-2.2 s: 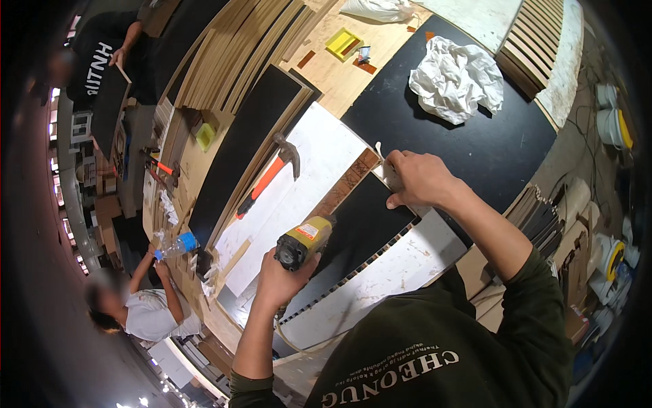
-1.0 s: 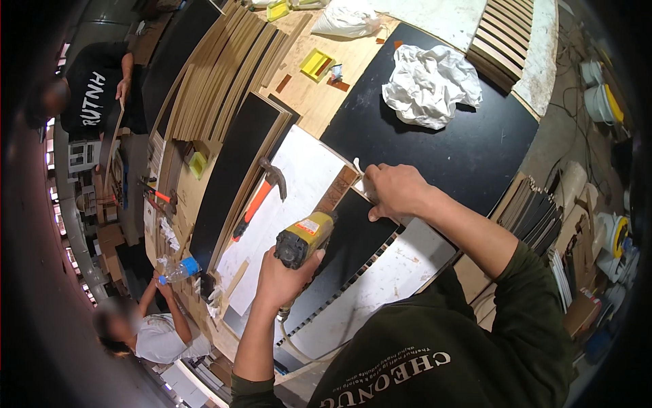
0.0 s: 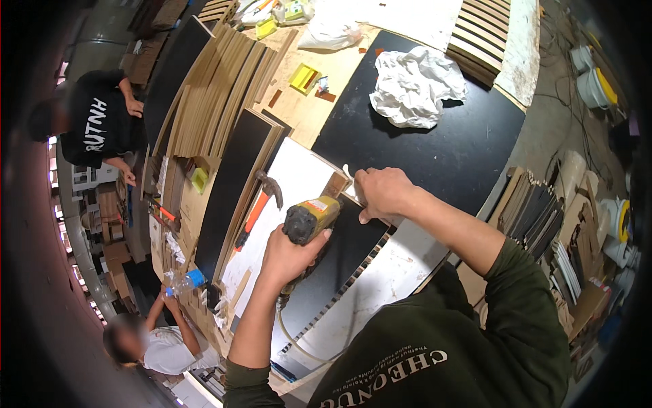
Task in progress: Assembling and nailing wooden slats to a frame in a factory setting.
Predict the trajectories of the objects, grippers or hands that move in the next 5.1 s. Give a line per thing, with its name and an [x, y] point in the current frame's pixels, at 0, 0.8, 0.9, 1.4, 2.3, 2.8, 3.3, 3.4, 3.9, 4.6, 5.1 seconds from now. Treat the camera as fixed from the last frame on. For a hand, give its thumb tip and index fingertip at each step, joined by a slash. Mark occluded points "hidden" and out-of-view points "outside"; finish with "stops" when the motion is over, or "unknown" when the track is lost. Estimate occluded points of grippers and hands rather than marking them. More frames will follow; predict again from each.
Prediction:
yellow pneumatic nail gun: [312, 217] [290, 363] [286, 369] [271, 361] [292, 357] [370, 329] [549, 347] [550, 357] [527, 389] [556, 240] [467, 206]
left hand: [327, 233]/[317, 238] [301, 366]/[297, 360] [298, 371]/[295, 367] [284, 378]/[267, 369] [318, 390]/[294, 383] [337, 352]/[330, 340] [399, 336]/[405, 323] [408, 331]/[412, 321] [468, 312]/[465, 305] [335, 276]/[335, 256] [326, 151]/[323, 138]
right hand: [365, 220]/[365, 183] [368, 215]/[352, 184] [351, 243]/[336, 217] [291, 379]/[290, 369] [317, 356]/[323, 359] [411, 333]/[387, 328] [557, 347]/[549, 350] [556, 358]/[550, 360] [530, 394]/[529, 391] [568, 250]/[561, 258] [488, 210]/[467, 234]

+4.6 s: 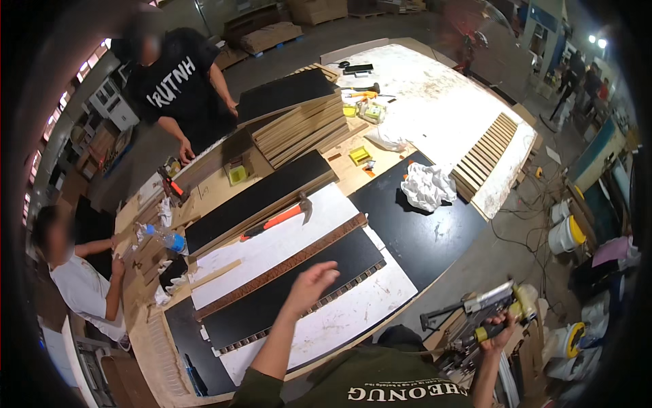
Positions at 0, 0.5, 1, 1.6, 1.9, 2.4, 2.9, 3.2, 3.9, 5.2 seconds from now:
yellow pneumatic nail gun: [501, 304] [440, 257] [433, 244] [348, 278] [270, 316] [271, 314] [275, 315] [268, 316] [253, 322] [257, 320]
copper-colored strip of nails: [369, 171] [369, 171] hidden hidden hidden [169, 308] [176, 312] [181, 320] [203, 323] [186, 323]
left hand: [335, 276]/[338, 266] [360, 199]/[361, 192] [363, 182]/[359, 181] [280, 264]/[284, 256] [225, 338]/[230, 329] [171, 310]/[182, 296] [178, 316]/[192, 301] [182, 321]/[197, 307] [216, 331]/[213, 326] [193, 334]/[193, 326]
right hand: [512, 311]/[506, 316] [454, 261]/[436, 276] [447, 244]/[434, 262] [361, 272]/[356, 291] [282, 316]/[281, 331] [284, 314]/[277, 332] [287, 313]/[280, 331] [281, 318]/[273, 332] [263, 322]/[256, 338] [269, 320]/[266, 339]

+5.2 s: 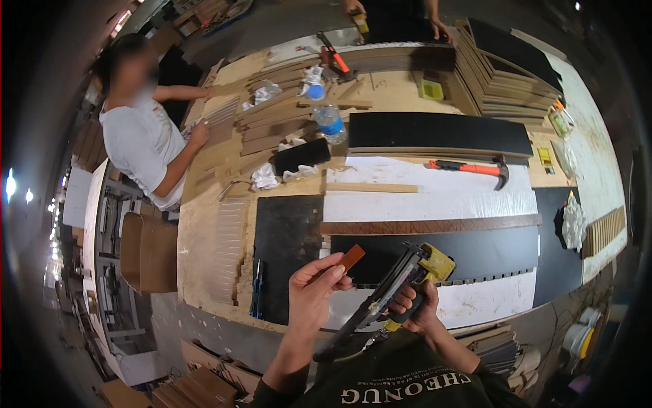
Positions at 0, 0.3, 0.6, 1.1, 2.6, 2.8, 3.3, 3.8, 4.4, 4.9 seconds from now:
yellow pneumatic nail gun: [418, 271] [415, 265] [415, 266] [417, 270] [415, 274] [414, 275] [414, 273] [404, 276] [405, 280] [410, 274]
copper-colored strip of nails: [351, 257] [346, 255] [382, 277] [390, 281] [390, 269] [387, 272] hidden hidden hidden hidden
left hand: [338, 269]/[338, 254] [335, 262]/[338, 260] [365, 283]/[371, 275] [374, 287]/[372, 280] [372, 293]/[380, 278] [374, 289]/[380, 269] [378, 286]/[372, 255] [381, 295]/[369, 254] [384, 300]/[365, 254] [353, 306]/[331, 260]
right hand: [434, 279]/[415, 298] [433, 274]/[413, 292] [430, 276]/[409, 294] [434, 279]/[411, 297] [426, 287]/[405, 304] [425, 286]/[404, 304] [426, 284]/[406, 302] [415, 288]/[398, 304] [412, 292]/[398, 309] [422, 282]/[406, 300]

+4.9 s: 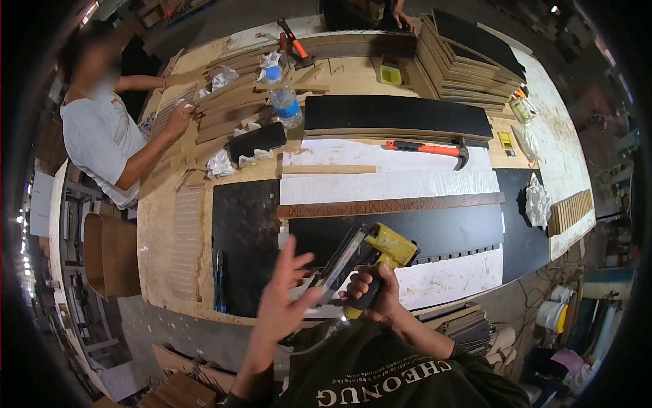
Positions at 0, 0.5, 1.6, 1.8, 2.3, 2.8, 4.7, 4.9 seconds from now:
yellow pneumatic nail gun: [372, 254] [371, 254] [244, 319] [248, 302] [262, 296] [343, 297] [460, 208] [458, 208]
left hand: [316, 290]/[289, 243] [241, 310]/[275, 275] [259, 333]/[255, 324] [254, 323]/[252, 315] [272, 312]/[257, 296] [356, 314]/[343, 309] [468, 223]/[455, 215] [466, 223]/[453, 214]
right hand: [386, 261]/[371, 281] [384, 260]/[371, 284] [311, 290]/[300, 267] [308, 275]/[302, 246] [464, 229]/[480, 207] [452, 238]/[472, 208] [485, 231]/[488, 216] [485, 231]/[488, 216]

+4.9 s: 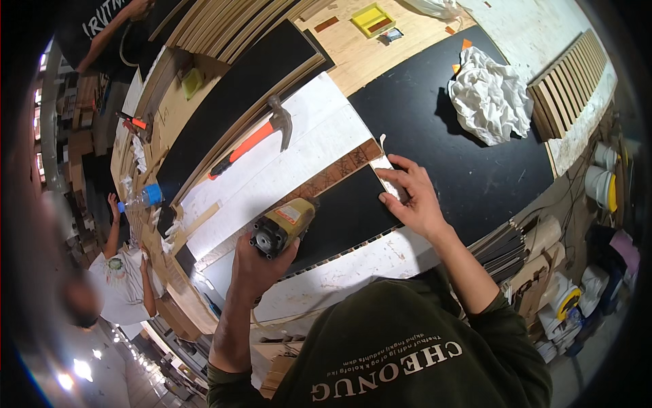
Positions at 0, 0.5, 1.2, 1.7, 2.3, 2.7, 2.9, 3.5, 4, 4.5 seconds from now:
yellow pneumatic nail gun: [283, 224] [285, 225] [297, 217] [298, 217] [312, 205] [311, 206] [318, 200] [326, 192] [249, 288] [213, 339]
left hand: [295, 245]/[285, 231] [297, 244]/[285, 233] [307, 237]/[294, 223] [313, 238]/[296, 220] [324, 226]/[310, 215] [322, 227]/[306, 214] [332, 223]/[319, 211] [340, 212]/[326, 202] [266, 305]/[256, 293] [221, 344]/[219, 337]
right hand: [385, 199]/[382, 173] [385, 198]/[381, 174] [384, 198]/[380, 174] [383, 198]/[380, 174] [382, 199]/[379, 174] [381, 198]/[378, 174] [382, 198]/[378, 175] [381, 198]/[378, 175] [384, 190]/[383, 167] [266, 276]/[249, 257]

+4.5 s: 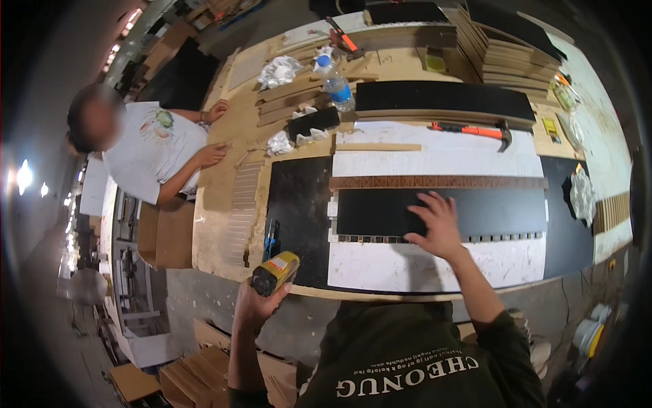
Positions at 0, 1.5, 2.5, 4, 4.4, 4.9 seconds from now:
yellow pneumatic nail gun: [275, 273] [310, 230] [331, 228] [361, 227] [370, 225] [384, 228]
left hand: [288, 285]/[282, 276] [308, 242]/[305, 232] [332, 243]/[326, 234] [364, 245]/[357, 234] [373, 242]/[365, 230] [388, 245]/[379, 237]
right hand: [411, 237]/[415, 209] [492, 231]/[511, 198] [490, 229]/[509, 197] [485, 229]/[505, 197] [484, 229]/[504, 198] [529, 225]/[541, 216]

